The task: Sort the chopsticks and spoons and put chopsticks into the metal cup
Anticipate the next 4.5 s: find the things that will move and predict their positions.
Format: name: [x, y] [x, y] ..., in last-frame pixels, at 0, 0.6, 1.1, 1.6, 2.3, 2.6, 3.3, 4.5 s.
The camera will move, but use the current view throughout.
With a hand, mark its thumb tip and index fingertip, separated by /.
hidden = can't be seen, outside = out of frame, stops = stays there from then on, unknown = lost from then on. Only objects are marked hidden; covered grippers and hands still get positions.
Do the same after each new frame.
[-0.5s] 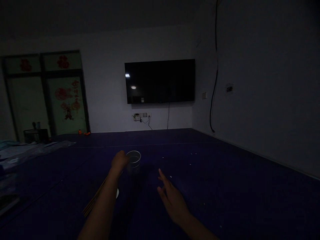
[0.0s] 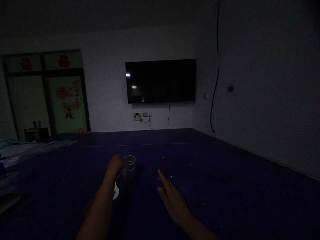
bundle of wooden chopsticks: [94, 199] [94, 199] [94, 199] [94, 199] [104, 182] [104, 183] [106, 181] [106, 180]
left hand: [122, 163]/[122, 166] [118, 144]/[116, 147] [150, 186]/[149, 189] [102, 183]/[99, 188] [108, 181]/[105, 191] [109, 180]/[106, 190] [106, 182]/[105, 185] [105, 182]/[106, 188]
right hand: [158, 188]/[158, 172] [158, 189]/[157, 173] [163, 180]/[160, 188] [162, 182]/[162, 194] [160, 184]/[162, 198] stops

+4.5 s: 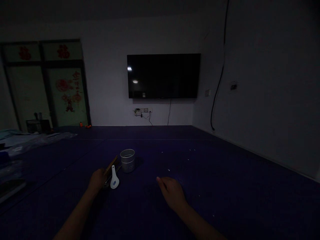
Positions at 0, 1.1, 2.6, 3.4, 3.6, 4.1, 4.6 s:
bundle of wooden chopsticks: [107, 171] [117, 148] [153, 186] [153, 189] stops
left hand: [106, 172]/[107, 179] [118, 155]/[119, 152] [155, 175]/[157, 181] [155, 179]/[158, 184] [155, 180]/[157, 183] [152, 181]/[152, 185] [150, 180]/[151, 184]
right hand: [157, 177]/[159, 190] [157, 177]/[155, 186] [153, 188]/[150, 178] [153, 190]/[150, 181] [153, 191]/[149, 182] stops

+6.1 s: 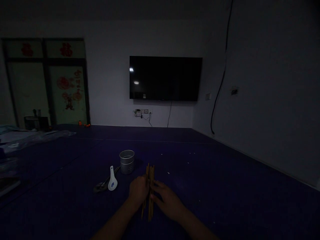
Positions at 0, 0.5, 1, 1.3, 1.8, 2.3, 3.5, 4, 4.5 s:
right hand: [150, 197]/[145, 186] [150, 197]/[145, 188] [150, 197]/[146, 187] [150, 196]/[146, 185] [149, 198]/[144, 188] [149, 198]/[144, 191] [149, 199]/[144, 197] [148, 200]/[144, 199] [148, 202]/[142, 190]

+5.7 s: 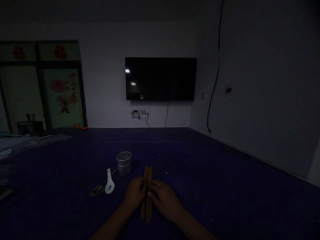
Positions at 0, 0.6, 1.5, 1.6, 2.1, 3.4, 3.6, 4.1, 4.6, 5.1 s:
right hand: [148, 195]/[144, 187] [149, 201]/[142, 188] [150, 198]/[144, 189] [150, 198]/[145, 191] [152, 196]/[149, 190] [156, 196]/[151, 194] [158, 196]/[150, 191] [151, 197]/[143, 192] [149, 199]/[142, 194] [147, 201]/[143, 196]

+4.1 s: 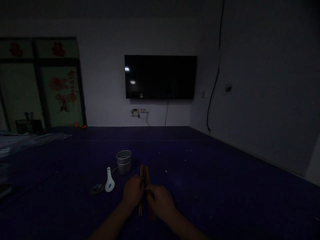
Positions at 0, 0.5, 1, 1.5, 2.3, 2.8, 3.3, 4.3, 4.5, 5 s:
right hand: [150, 194]/[143, 189] [149, 196]/[142, 192] [147, 199]/[143, 193] [144, 228]/[140, 200] [141, 227]/[139, 197] [147, 196]/[144, 190] [150, 193]/[145, 192] [150, 195]/[143, 189] stops

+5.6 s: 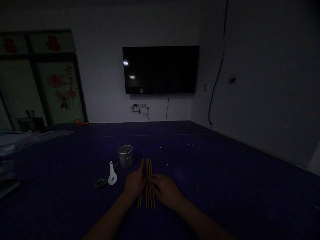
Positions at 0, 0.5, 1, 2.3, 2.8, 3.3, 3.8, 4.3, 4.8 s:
left hand: [143, 177]/[142, 172] [142, 178]/[142, 172] [143, 177]/[143, 173] [150, 178]/[150, 176] [149, 179]/[149, 175] [149, 179]/[149, 175] [148, 179]/[149, 175] [149, 179]/[149, 176] [151, 178]/[153, 177]
right hand: [152, 187]/[146, 183] [152, 186]/[149, 184] [153, 185]/[149, 184] [156, 184]/[153, 185] [155, 185]/[151, 184] [154, 184]/[151, 182] [157, 183]/[156, 184] stops

